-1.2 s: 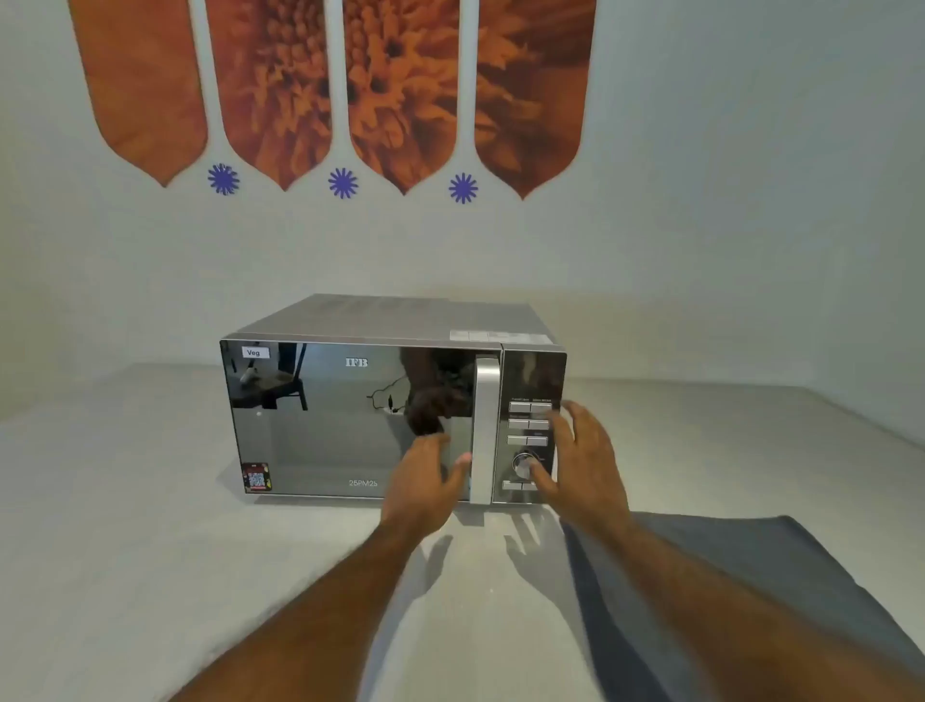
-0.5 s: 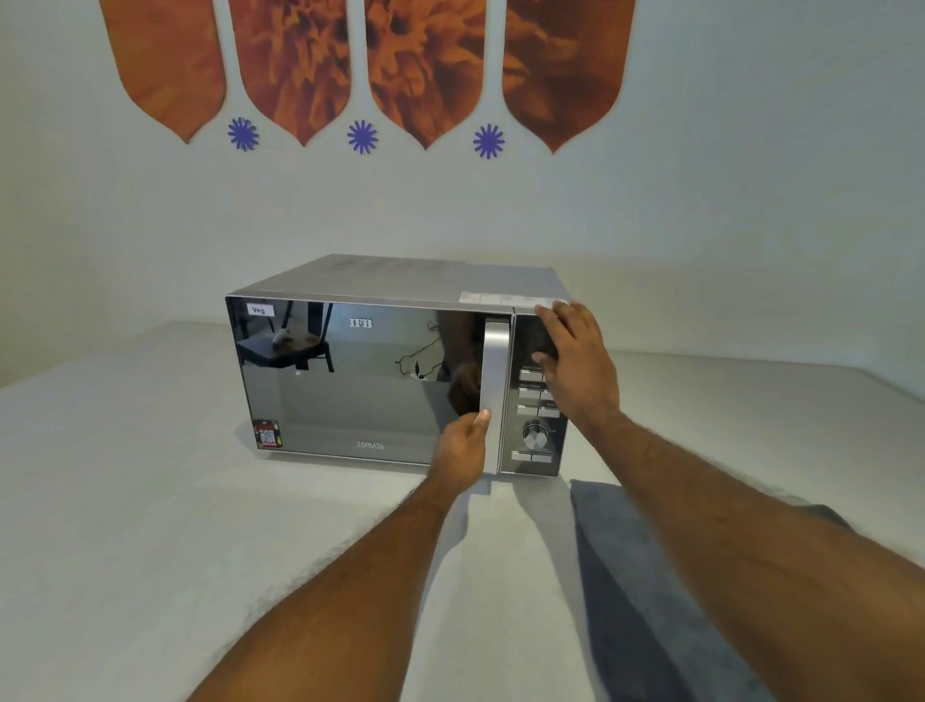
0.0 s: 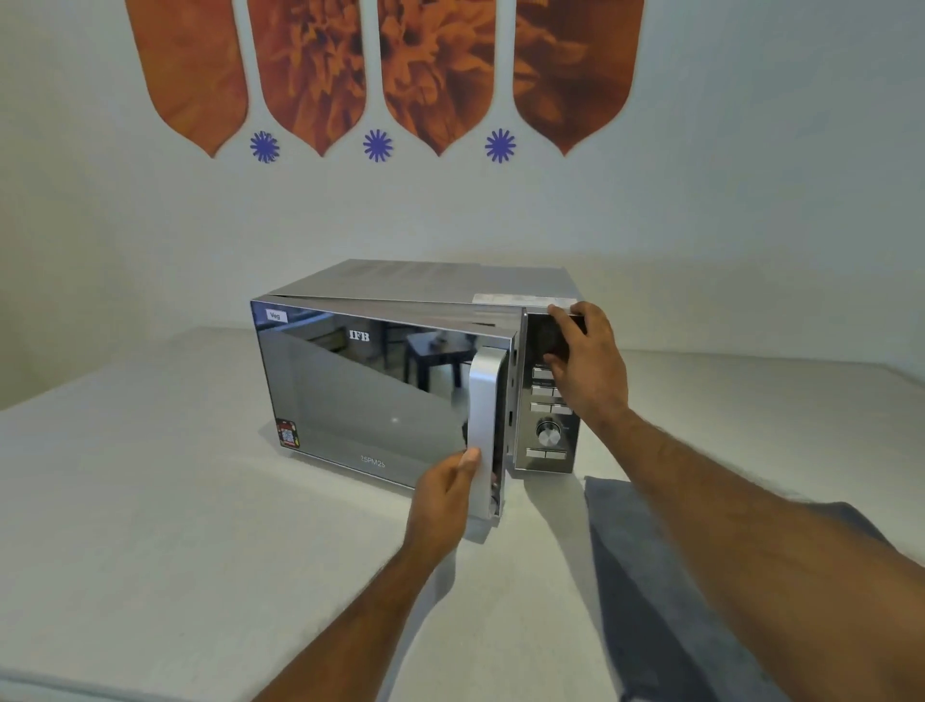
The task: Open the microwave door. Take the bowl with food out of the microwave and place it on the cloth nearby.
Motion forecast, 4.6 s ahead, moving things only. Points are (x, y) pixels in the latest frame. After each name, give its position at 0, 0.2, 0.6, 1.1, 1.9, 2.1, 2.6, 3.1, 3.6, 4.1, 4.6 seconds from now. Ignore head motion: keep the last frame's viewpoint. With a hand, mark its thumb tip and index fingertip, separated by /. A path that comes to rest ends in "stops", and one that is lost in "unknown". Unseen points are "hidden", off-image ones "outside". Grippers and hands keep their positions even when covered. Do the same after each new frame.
mirrored microwave door: (379, 405) (364, 413) (326, 430) (232, 476) (207, 466) stops
glass bowl with orange food: hidden hidden hidden (414, 371) (414, 371) (414, 371) (414, 371) (419, 372) (418, 385) (435, 471) (560, 515)
left hand: (475, 452)/(491, 475) (450, 477)/(464, 513) (384, 564)/(387, 542) (117, 640)/(153, 598) (375, 530)/(367, 509) (402, 436)/(392, 423) (400, 368)/(393, 370) (402, 376)/(413, 376) (396, 380)/(383, 374) (419, 486)/(404, 459) (540, 534)/(532, 485)
right hand: (547, 360)/(558, 310) (513, 388)/(525, 359) (432, 498)/(446, 457) (412, 529)/(422, 506) (439, 490)/(447, 472) (427, 455)/(437, 438) (440, 378)/(439, 381) (429, 359)/(442, 358) (438, 379)/(441, 369) (461, 478)/(459, 449) (585, 534)/(587, 504)

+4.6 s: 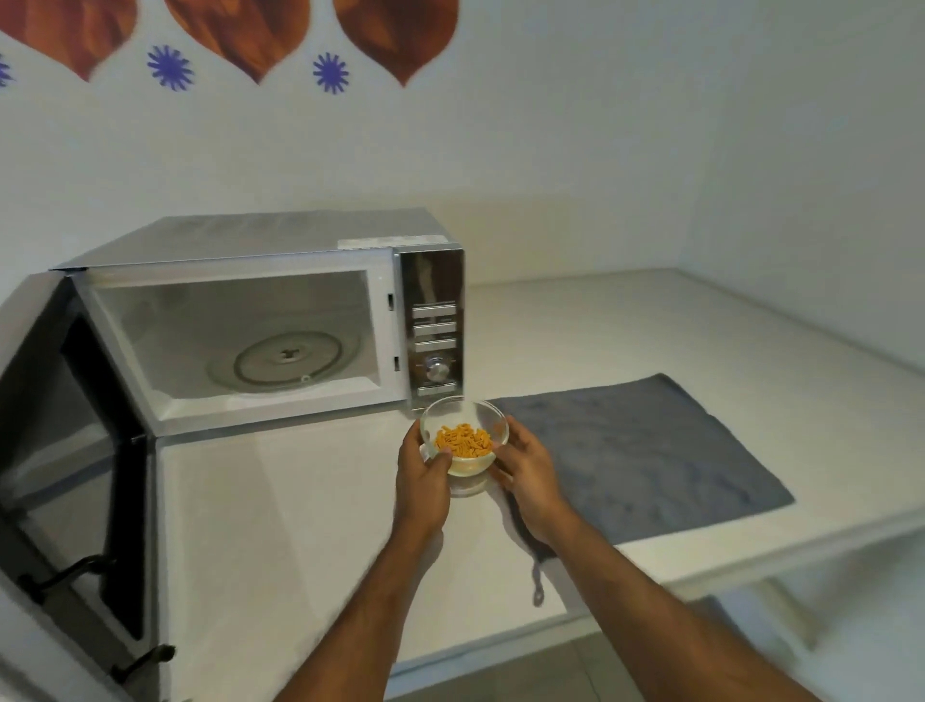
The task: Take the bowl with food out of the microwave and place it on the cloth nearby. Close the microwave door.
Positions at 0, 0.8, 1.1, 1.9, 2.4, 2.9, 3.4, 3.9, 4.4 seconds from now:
mirrored microwave door: (65, 478) (65, 478) (65, 478) (65, 478) (115, 476) (215, 409) (261, 363) (262, 355) (260, 352)
glass bowl with orange food: (464, 436) (588, 429) stops
left hand: (451, 456)/(435, 416) (567, 425)/(536, 405) (495, 431)/(476, 403) outside unknown
right hand: (488, 445)/(485, 421) (620, 430)/(632, 410) (612, 410)/(620, 389) (130, 627)/(107, 625) outside (262, 428)/(277, 398) (369, 330)/(385, 311) (374, 318)/(390, 297) (374, 312)/(389, 298)

